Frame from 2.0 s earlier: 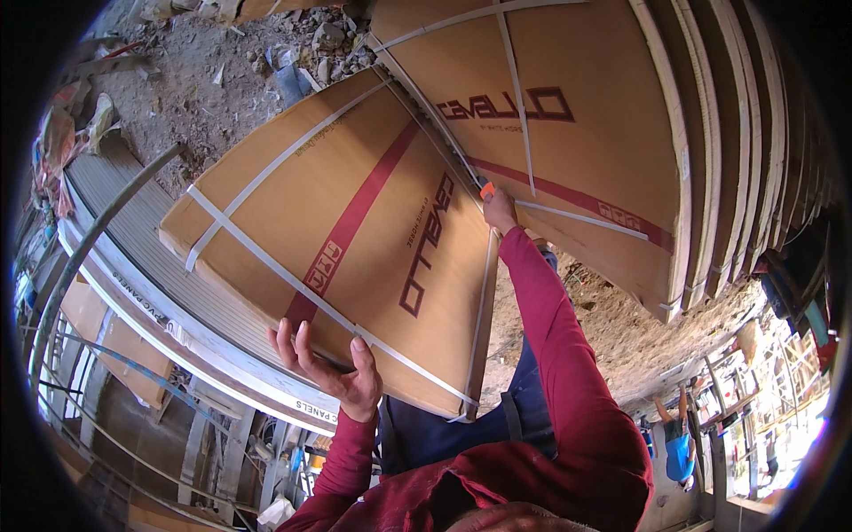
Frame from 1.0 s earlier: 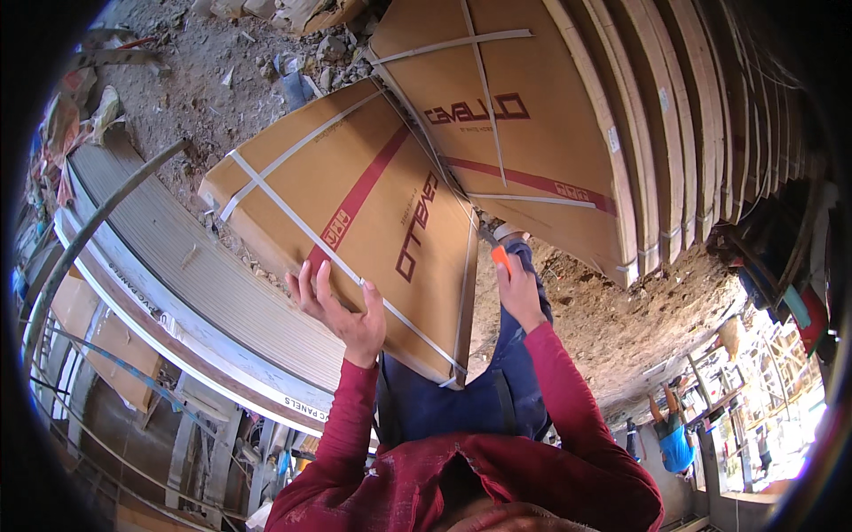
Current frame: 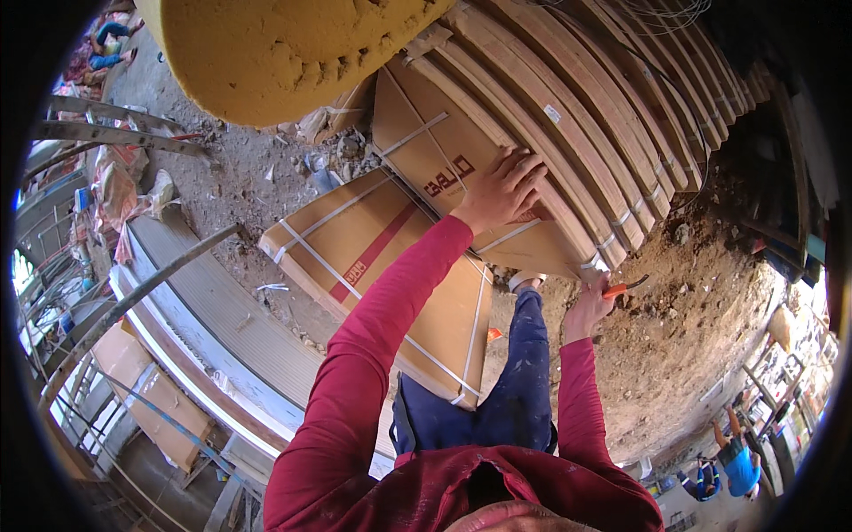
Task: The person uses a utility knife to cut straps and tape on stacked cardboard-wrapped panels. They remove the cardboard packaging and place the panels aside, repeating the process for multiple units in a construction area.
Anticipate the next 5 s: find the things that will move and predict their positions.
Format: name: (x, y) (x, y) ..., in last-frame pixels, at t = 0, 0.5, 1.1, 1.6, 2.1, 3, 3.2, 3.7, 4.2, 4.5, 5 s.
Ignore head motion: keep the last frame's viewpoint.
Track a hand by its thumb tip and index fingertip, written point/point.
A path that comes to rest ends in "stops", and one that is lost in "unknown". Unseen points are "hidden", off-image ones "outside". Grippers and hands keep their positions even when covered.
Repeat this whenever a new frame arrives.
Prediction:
orange-handled utility knife: (619, 289) (619, 287) (621, 292) (620, 289) (623, 287) (618, 296) (604, 297) (590, 286) (611, 298) (612, 298) (629, 287)
cardboard-wrapped Cavallo panel pack: (473, 166) (467, 170) (477, 184) (473, 179) (475, 177) (480, 176) (490, 185) (479, 185) (491, 190) (494, 192) (496, 195)
left hand: (539, 190)/(540, 169) (511, 158)/(504, 141) (365, 69)/(368, 67) (366, 60)/(363, 59) (362, 58)/(357, 58) (362, 66)/(349, 56) (371, 55)/(356, 51) (368, 58)/(369, 52) (376, 65)/(378, 51) (371, 64)/(349, 63) (410, 61)/(389, 55)
right hand: (611, 278)/(610, 274) (610, 268)/(608, 269) (614, 274)/(612, 272) (609, 273)/(608, 274) (612, 272)/(609, 275) (612, 288)/(603, 274) (601, 286)/(593, 278) (580, 285)/(578, 274) (600, 300)/(594, 282) (606, 296)/(598, 282) (616, 286)/(611, 278)

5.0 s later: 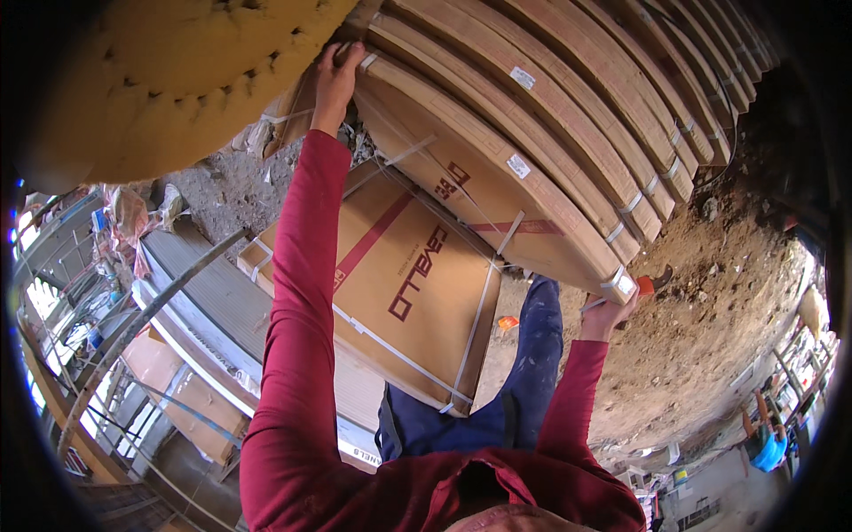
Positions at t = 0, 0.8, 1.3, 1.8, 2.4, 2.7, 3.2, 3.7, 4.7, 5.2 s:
orange-handled utility knife: (647, 285) (613, 322) (600, 335) (568, 359) (534, 370) (533, 364) (539, 340) (580, 309) (620, 341) (642, 360)
cardboard-wrapped Cavallo panel pack: (482, 184) (449, 212) (442, 223) (426, 246) (415, 264) (412, 264) (400, 255) (388, 263) stops
left hand: (360, 46)/(345, 43) (332, 89)/(307, 99) (335, 124)/(313, 131) (301, 169)/(289, 168) (286, 214)/(245, 211) (282, 236)/(251, 227) (279, 236)/(245, 229) (416, 229)/(394, 199) (580, 251)/(574, 233) (567, 250)/(569, 239)
right hand: (633, 284)/(627, 273) (589, 320)/(582, 313) (561, 338)/(568, 323) (544, 357)/(542, 350) (517, 372)/(513, 362) (510, 370)/(507, 361) (518, 343)/(514, 334) (575, 318)/(582, 318) (613, 230)/(613, 226) (642, 375)/(649, 363)

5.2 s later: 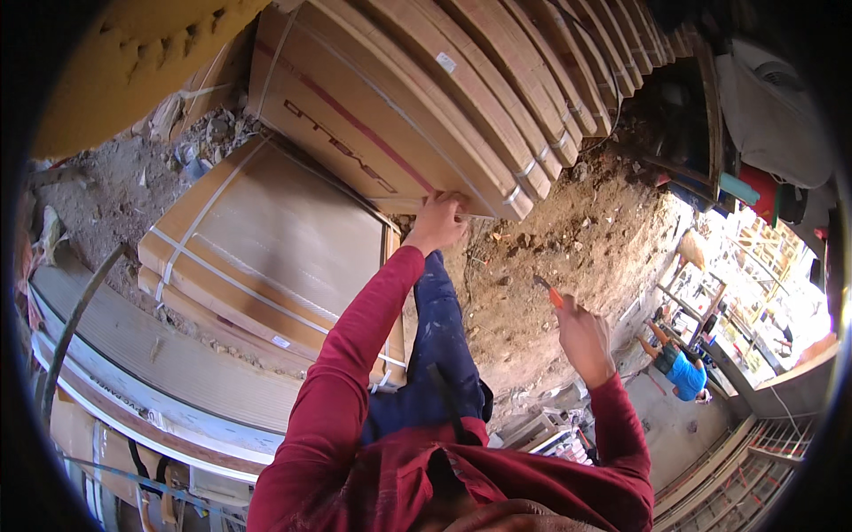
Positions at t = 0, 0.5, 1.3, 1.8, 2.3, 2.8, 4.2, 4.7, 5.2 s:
orange-handled utility knife: (554, 297) (509, 222) (505, 212) (497, 211) (545, 285) (324, 38) (309, 3) (464, 70) (376, 192)
white plastic strap: (393, 109) (384, 99) (368, 95) (383, 103) (359, 96) (340, 114) stops
left hand: (463, 215)/(463, 204) (452, 167)/(447, 170) (444, 166)/(444, 175) (444, 163)/(452, 178) (393, 182)/(387, 192) (327, 197)/(321, 186) (325, 264)/(316, 243) (241, 299)/(208, 288) (226, 282)/(173, 299)
right hand: (558, 309)/(560, 298) (515, 236)/(521, 229) (511, 225)/(519, 218) (505, 221)/(511, 214) (542, 297)/(544, 294) (339, 49)/(344, 39) (311, 3)/outside (461, 94)/(458, 62) (383, 206)/(387, 192)

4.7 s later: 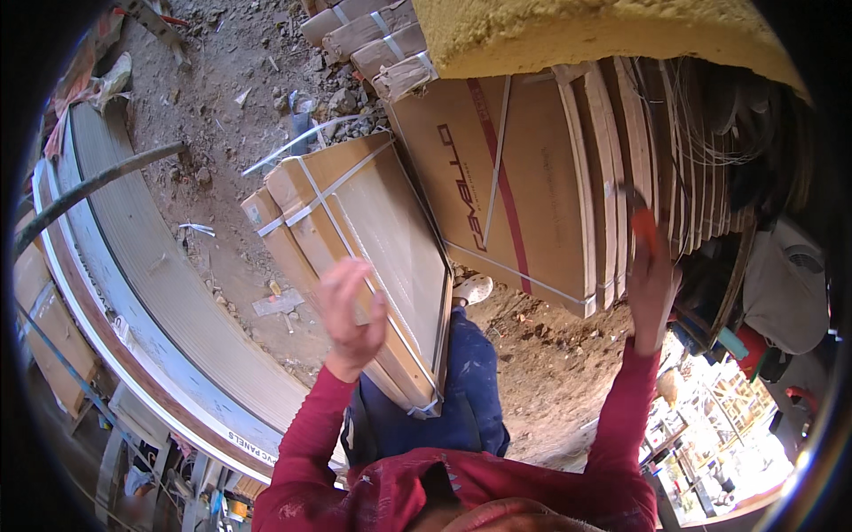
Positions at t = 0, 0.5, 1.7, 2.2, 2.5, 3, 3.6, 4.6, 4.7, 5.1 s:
orange-handled utility knife: (642, 221) (472, 242) (443, 234) (450, 232) (486, 269) (521, 306) (575, 350) (521, 359) (524, 355) (552, 342)
cardboard-wrapped Cavallo panel pack: (304, 279) (309, 296) (293, 288) (295, 285) (296, 288) (325, 322) (367, 324) (413, 304) (421, 297) (463, 265)
cardboard-wrapped Cavallo panel pack: (375, 253) (372, 254) (374, 252) (377, 252) (378, 258) (398, 252) (426, 263) (455, 268) (459, 266) (491, 254)
left hand: (383, 289)/(360, 262) (344, 258)/(282, 243) (341, 258)/(284, 243) (339, 258)/(288, 242) (330, 262)/(282, 247) (334, 252)/(271, 240) (372, 239)/(351, 208) (463, 254)/(462, 257) (472, 251)/(469, 252) (521, 227)/(513, 227)
right hand: (634, 235)/(640, 213) (473, 256)/(480, 247) (443, 243)/(447, 240) (451, 244)/(453, 240) (489, 283)/(491, 277) (519, 321)/(526, 316) (564, 340)/(563, 338) (501, 353)/(507, 360) (506, 349)/(512, 356) (548, 333)/(538, 331)

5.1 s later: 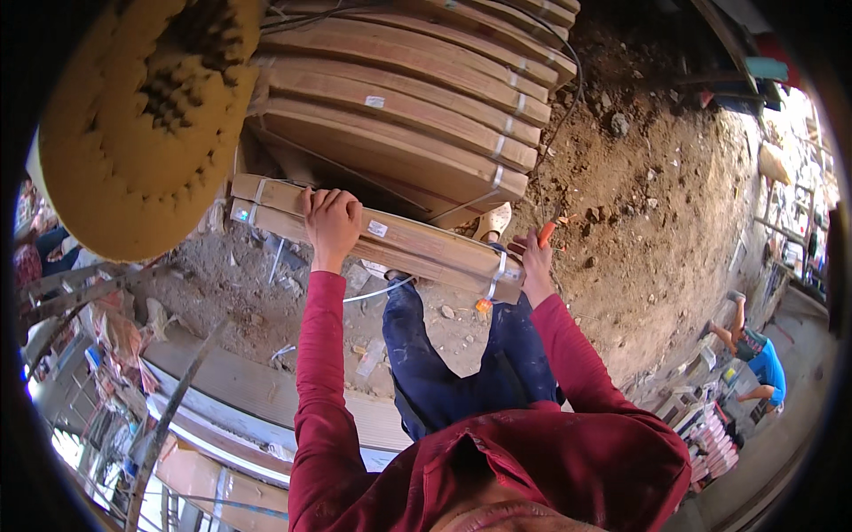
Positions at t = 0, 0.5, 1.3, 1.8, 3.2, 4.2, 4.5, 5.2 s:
orange-handled utility knife: (547, 233) (546, 204) (565, 192) (583, 210) (612, 297) (609, 278) (630, 280) hidden
cardboard-wrapped Cavallo panel pack: (375, 251) (383, 214) (381, 205) stops
cardboard-wrapped Cavallo panel pack: (379, 227) (392, 185) (397, 165) stops
left hand: (354, 200)/(351, 206) (367, 162)/(364, 164) (422, 312)/(413, 302) (415, 214)/(405, 228) (628, 300)/(624, 244) (627, 309)/(620, 234) (582, 288)/(571, 246) (578, 306)/(560, 296)
right hand: (532, 229)/(526, 234) (535, 205)/(524, 209) (552, 194)/(544, 195) (581, 212)/(572, 221) (626, 278)/(614, 274) (617, 266)/(596, 248) (639, 285)/(623, 268) (573, 323)/(559, 313)

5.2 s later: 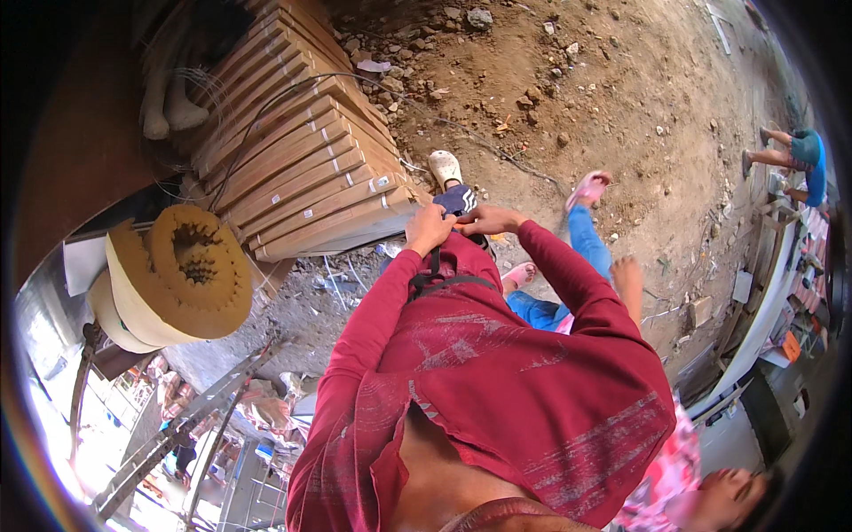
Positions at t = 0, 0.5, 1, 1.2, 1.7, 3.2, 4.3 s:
left hand: (451, 217)/(441, 218) (447, 214)/(440, 213) (424, 209)/(422, 208) (387, 223)/(386, 223) (379, 249)/(379, 252) (367, 281)/(371, 278) (276, 243)/(258, 251)
right hand: (462, 230)/(460, 226) (449, 225)/(450, 221) (472, 225)/(474, 221) (458, 221)/(460, 220) (467, 222)/(461, 216) (407, 221)/(409, 216) (357, 178)/(362, 177)

